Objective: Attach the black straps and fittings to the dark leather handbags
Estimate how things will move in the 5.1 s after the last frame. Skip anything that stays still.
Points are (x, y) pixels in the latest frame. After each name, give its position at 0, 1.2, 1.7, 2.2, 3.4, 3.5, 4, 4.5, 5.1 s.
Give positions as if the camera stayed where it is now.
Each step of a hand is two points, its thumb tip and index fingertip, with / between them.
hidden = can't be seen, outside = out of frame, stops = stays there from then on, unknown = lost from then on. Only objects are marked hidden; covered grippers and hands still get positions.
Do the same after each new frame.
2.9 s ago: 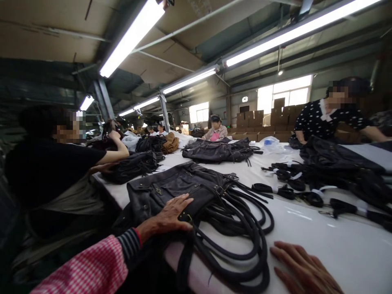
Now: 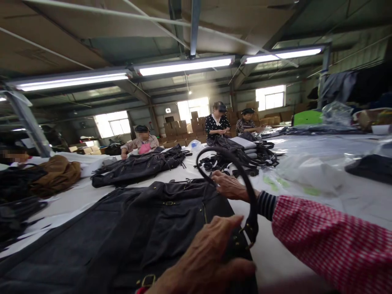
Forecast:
dark leather handbag: (171, 233) (169, 215) (179, 213) (180, 222) (188, 219) (194, 221) (192, 215) (187, 206) (166, 243)
right hand: (217, 185)/(209, 183) (193, 268)/(187, 233) (255, 199)/(251, 187) (279, 209)/(275, 211) (219, 200)/(214, 188) (217, 205)/(212, 186) (217, 194)/(213, 194) (213, 195)/(202, 199) (214, 213)/(210, 214)

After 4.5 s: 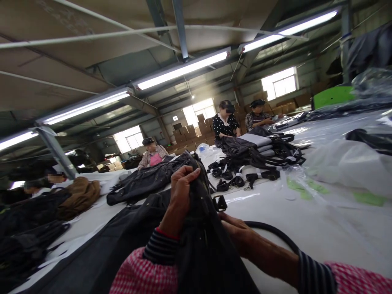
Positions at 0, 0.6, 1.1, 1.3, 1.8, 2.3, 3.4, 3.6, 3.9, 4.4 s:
dark leather handbag: (187, 241) (168, 291) outside outside (174, 278) outside (198, 258) (200, 258) (198, 255) (208, 254)
left hand: (202, 170)/(194, 175) (143, 239)/(137, 235) (145, 253)/(134, 249) (159, 230)/(142, 234) (138, 212)/(140, 216) (171, 219)/(155, 226) (160, 223)/(163, 225) (181, 214)/(184, 198) outside (234, 185)/(228, 189)
right hand: (219, 225)/(207, 229) (226, 247)/(222, 246) (225, 251)/(224, 248) (226, 251)/(224, 247) (227, 249)/(225, 239) (228, 254)/(232, 244) (259, 225)/(263, 223) (260, 225)/(263, 222) (260, 226)/(262, 224) (259, 228)/(255, 220)

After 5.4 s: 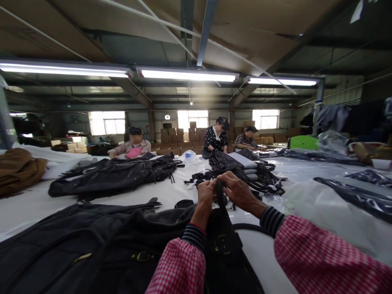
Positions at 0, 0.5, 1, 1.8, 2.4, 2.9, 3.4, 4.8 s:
dark leather handbag: (159, 249) (154, 265) (154, 293) (170, 264) (163, 256) (161, 254) (163, 257) (167, 250)
right hand: (225, 186)/(219, 182) (227, 196)/(223, 197) outside outside (304, 219)/(307, 226) (267, 214)/(268, 209) (274, 199)/(273, 201) (270, 199)/(276, 202)

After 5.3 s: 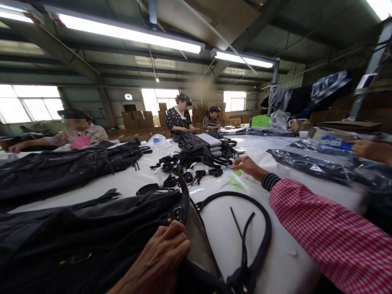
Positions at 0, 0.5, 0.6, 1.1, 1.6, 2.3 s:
dark leather handbag: (107, 249) (106, 255) (107, 257) outside outside (82, 292)
small light green tag: (236, 172) (235, 183) (224, 205) hidden hidden hidden
left hand: (170, 262)/(196, 251) (174, 269)/(188, 276) (177, 269)/(190, 279) outside/(163, 285) (191, 291)/(169, 293) (156, 259)/(142, 278)
right hand: (230, 167)/(234, 169) (227, 177)/(226, 177) (217, 200)/(212, 200) (201, 239)/(195, 243) (180, 235)/(178, 238) (175, 230)/(171, 225)

